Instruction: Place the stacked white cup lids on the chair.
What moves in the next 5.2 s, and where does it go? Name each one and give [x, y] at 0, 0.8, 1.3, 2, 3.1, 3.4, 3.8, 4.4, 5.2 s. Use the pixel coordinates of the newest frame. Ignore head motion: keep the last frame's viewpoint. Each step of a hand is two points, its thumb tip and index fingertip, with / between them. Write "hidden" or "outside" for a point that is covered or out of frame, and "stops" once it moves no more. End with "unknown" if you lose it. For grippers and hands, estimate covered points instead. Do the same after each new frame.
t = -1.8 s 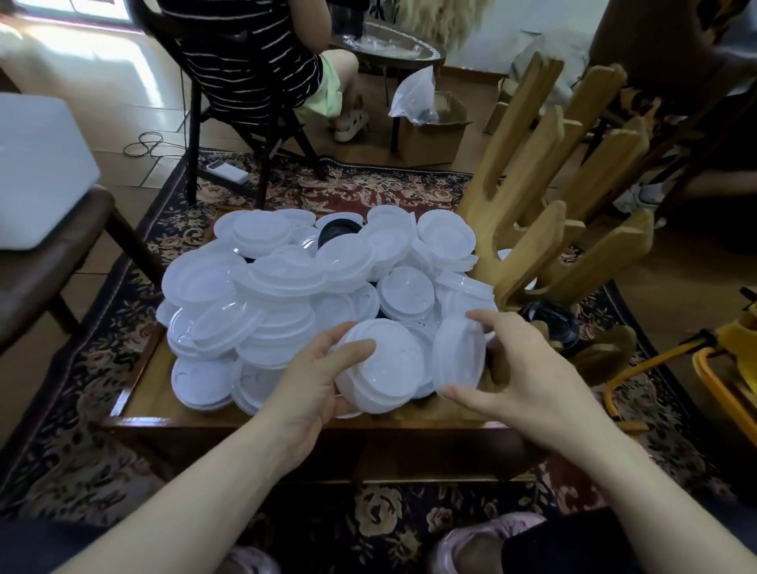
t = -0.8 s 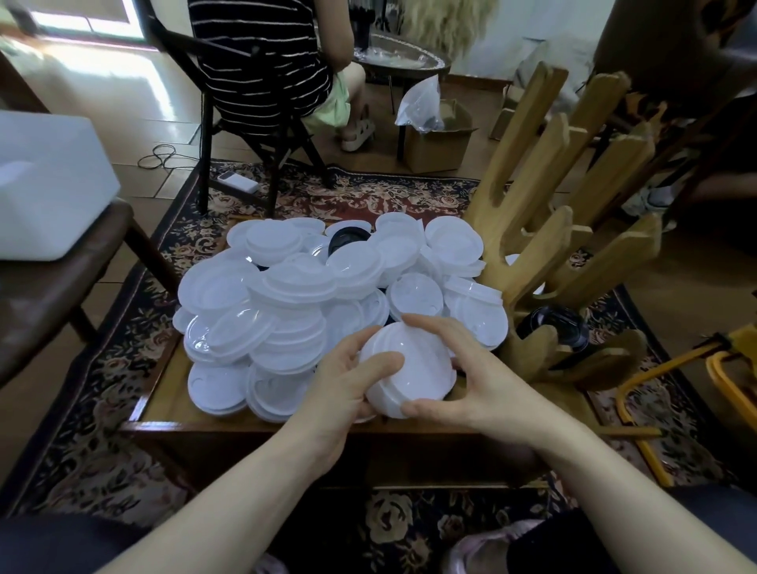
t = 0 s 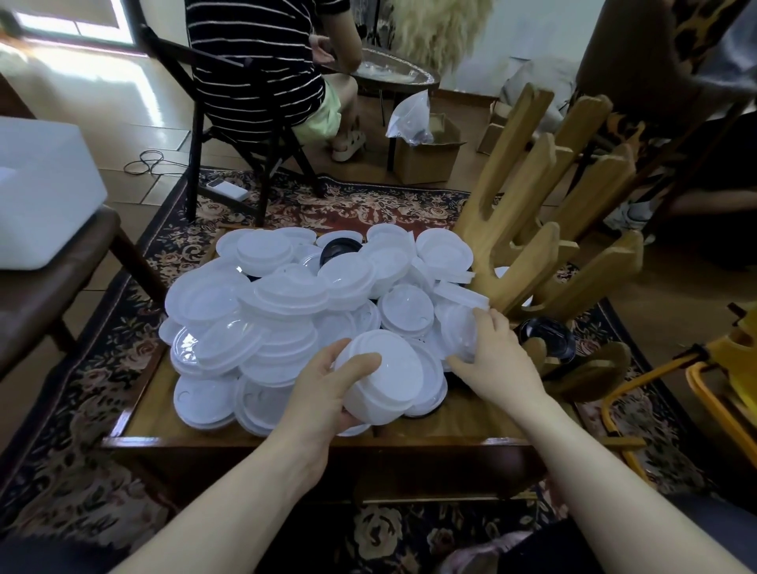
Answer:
stack of white cup lids: [381, 376] [385, 380] [383, 374] [395, 379] [347, 387] [347, 388] [357, 382] [395, 393] [402, 395]
white cup lid: [460, 330] [462, 341] [412, 364] [410, 367] hidden hidden hidden hidden hidden
white cup lid: [426, 375] [426, 375] [426, 375] [426, 375] [426, 375] [408, 377] [425, 347] [425, 355] [413, 386]
left hand: [381, 363]/[372, 344] [387, 367]/[374, 343] [398, 361]/[375, 333] [381, 345]/[392, 343] [357, 371]/[329, 333] [352, 369]/[328, 335] [362, 361]/[340, 324] [397, 368]/[382, 336] [378, 349]/[396, 347]
right hand: [450, 355]/[475, 308] [452, 358]/[474, 303] [413, 348]/[418, 306] [407, 415]/[391, 321] [420, 385]/[419, 317] [403, 408]/[393, 348] [438, 327]/[436, 338] [449, 311]/[440, 331] [432, 424]/[386, 351]

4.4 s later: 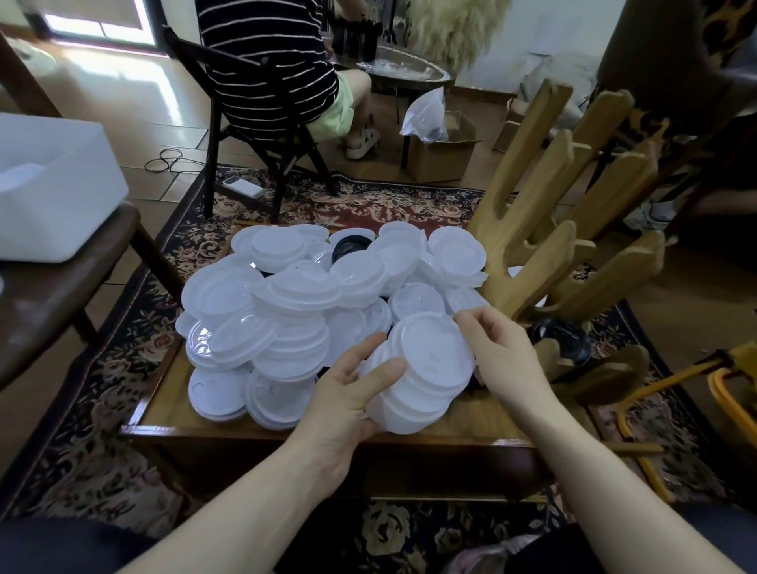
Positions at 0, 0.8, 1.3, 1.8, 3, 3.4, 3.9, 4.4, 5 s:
stack of white cup lids: [405, 391] [411, 392] [407, 380] [386, 376] [406, 389] [395, 383] [408, 386] [412, 384] [411, 372]
white cup lid: [434, 352] [422, 381] [410, 371] hidden hidden hidden hidden hidden hidden
white cup lid: hidden hidden hidden [448, 345] [441, 346] [428, 356] [427, 377] [423, 375] [416, 361]
left hand: [407, 365]/[392, 333] [388, 345]/[406, 344] [400, 364]/[391, 330] [387, 358]/[369, 324] [409, 366]/[392, 330] [422, 379]/[397, 333] [391, 354]/[393, 338] [418, 359]/[402, 335] [404, 366]/[401, 333]
right hand: [460, 309]/[451, 330] [441, 422]/[396, 348] [406, 418]/[402, 327] [425, 391]/[428, 310] [461, 316]/[448, 328] [419, 342]/[421, 328] [438, 419]/[411, 323] [441, 415]/[399, 324] [418, 411]/[405, 323]

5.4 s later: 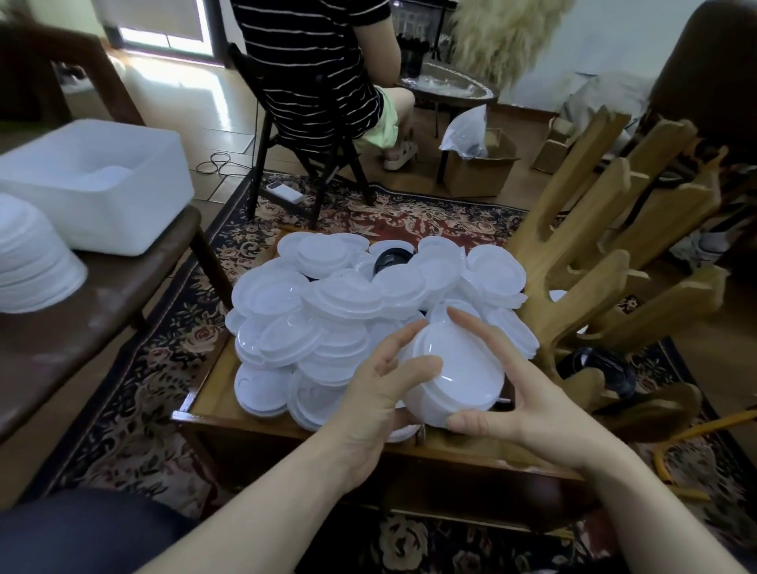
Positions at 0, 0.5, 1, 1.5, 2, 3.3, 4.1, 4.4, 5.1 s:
stack of white cup lids: [453, 374] [263, 233] [249, 231] [305, 224] [320, 232] [329, 238] [323, 242] [261, 213] [283, 225]
white cup lid: [349, 293] [349, 293] [348, 282] [350, 200] [324, 216] [343, 217] [330, 225] hidden hidden
white cup lid: hidden hidden hidden hidden hidden hidden hidden [328, 283] [385, 222]
left hand: [444, 367]/[435, 323] [254, 230]/[236, 184] [231, 218]/[230, 194] [305, 219]/[295, 185] [306, 211]/[313, 201] [304, 204]/[332, 206] [313, 213]/[318, 196] [240, 191]/[227, 166] [270, 200]/[263, 182]
right hand: [448, 421]/[450, 311] [379, 282]/[381, 229] [345, 313]/[332, 256] [332, 217]/[366, 162] [325, 208]/[339, 176] [311, 242]/[337, 188] [308, 256]/[325, 196] [347, 284]/[357, 238] [422, 222]/[411, 224]

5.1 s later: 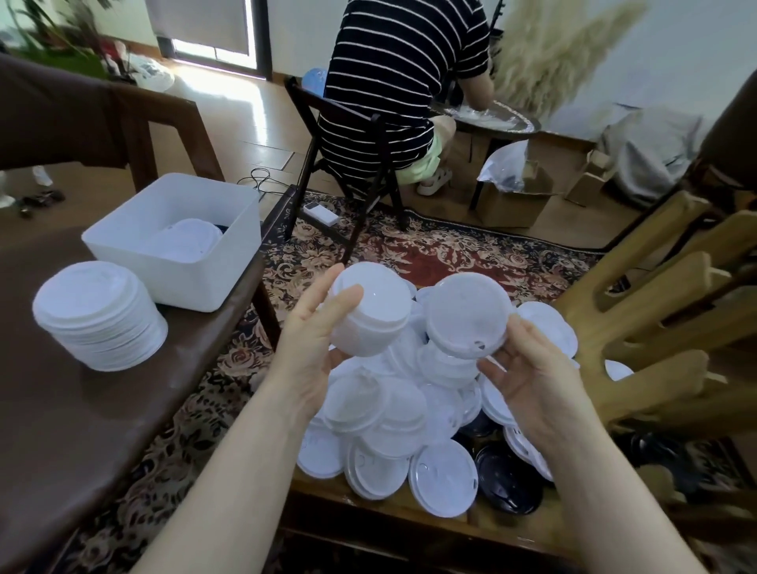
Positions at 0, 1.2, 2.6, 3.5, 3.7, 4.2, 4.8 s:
stack of white cup lids: [368, 309] [428, 342] [357, 297] [348, 303] [396, 336] [419, 347] [419, 351]
white cup lid: [468, 315] [454, 329] hidden hidden hidden hidden hidden
white cup lid: hidden hidden [413, 352] [440, 342] [467, 307] [450, 328] [450, 336]
left hand: [362, 289]/[348, 261] [424, 317]/[422, 288] [340, 274]/[331, 247] [332, 276]/[322, 252] [398, 307]/[386, 282] [429, 321]/[414, 295] [406, 309]/[415, 297]
right hand: [505, 316]/[496, 319] [444, 360]/[462, 281] [392, 391]/[404, 328] [422, 368]/[460, 312] [459, 334]/[492, 272] [443, 355]/[453, 298] [438, 377]/[454, 287]

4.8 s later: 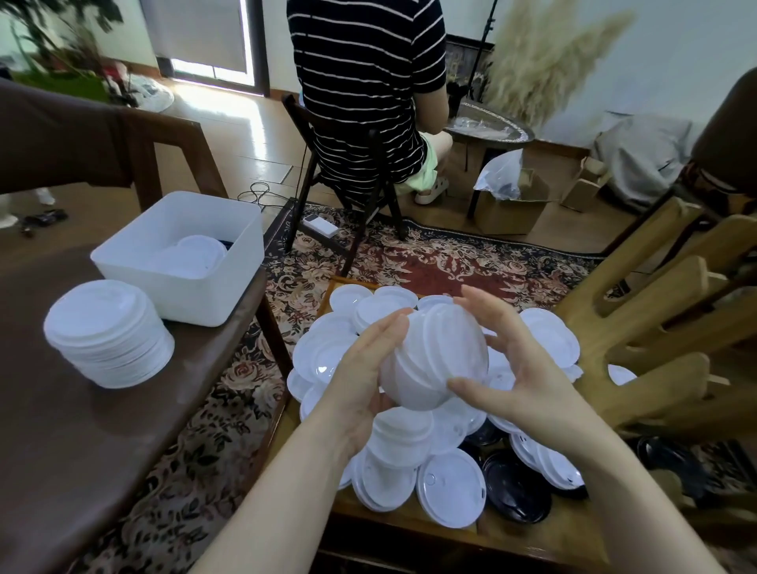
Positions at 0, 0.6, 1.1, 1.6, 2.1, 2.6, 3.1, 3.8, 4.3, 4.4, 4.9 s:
stack of white cup lids: [423, 361] [430, 367] [432, 367] [406, 345] [359, 319] [370, 326] [418, 362] [433, 370] [430, 367] [432, 369] [430, 363]
white cup lid: [402, 426] [402, 426] [402, 426] [402, 426] [402, 426] [401, 412] [463, 352] [461, 359] [449, 355] [450, 357] [441, 356]
left hand: [410, 320]/[417, 308] [411, 321]/[423, 316] [433, 334]/[430, 317] [397, 316]/[402, 297] [348, 287]/[345, 277] [363, 296]/[359, 284] [423, 328]/[426, 315] [417, 322]/[430, 322] [414, 319]/[430, 321] [416, 320]/[432, 323] [411, 321]/[424, 314]
right hand: [443, 386]/[456, 297] [434, 385]/[427, 321] [425, 395]/[420, 321] [403, 370]/[427, 304] [393, 422]/[426, 354] [394, 428]/[417, 366] [443, 389]/[476, 303] [452, 395]/[459, 294] [443, 387]/[443, 318] [447, 393]/[440, 320] [427, 384]/[431, 320]

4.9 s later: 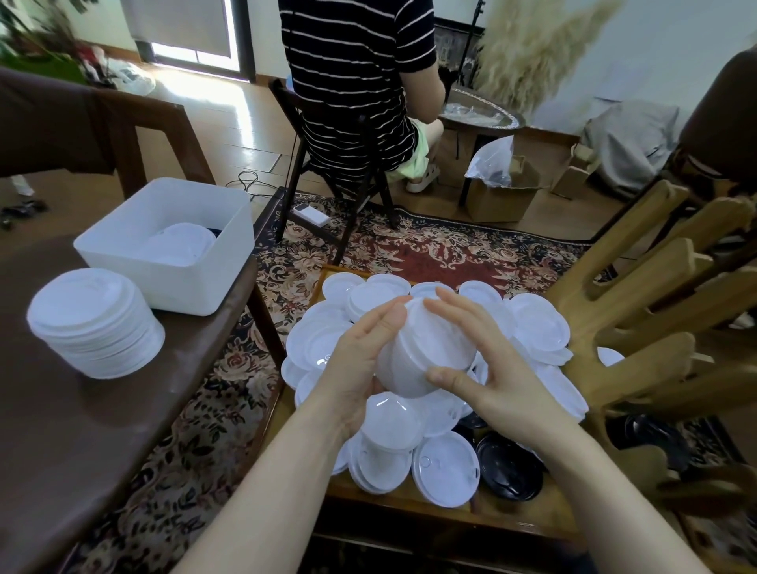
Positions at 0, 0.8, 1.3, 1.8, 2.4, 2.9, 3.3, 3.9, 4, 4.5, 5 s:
stack of white cup lids: [423, 347] [409, 332] [395, 325] [405, 324] [411, 325] [413, 323] [421, 324] [443, 330] [448, 327] [480, 336] [473, 343]
white cup lid: [454, 341] [454, 341] [450, 341] [463, 293] [426, 305] [419, 302] hidden hidden hidden hidden hidden
left hand: [405, 305]/[418, 299] [416, 309]/[399, 285] [402, 303]/[381, 270] [400, 293]/[393, 276] [383, 290]/[401, 278] [405, 300]/[408, 279] [408, 302]/[416, 284] [422, 298]/[423, 283] [428, 295]/[425, 277] [463, 301]/[454, 280] [457, 303]/[445, 277]
right hand: [422, 367]/[425, 304] [495, 349]/[500, 316] [439, 352]/[459, 307] [456, 314]/[472, 264] [417, 334]/[432, 277] [429, 324]/[435, 280] [452, 315]/[445, 296] [467, 337]/[476, 293] [478, 335]/[483, 292] [512, 342]/[525, 302] [506, 351]/[525, 293]

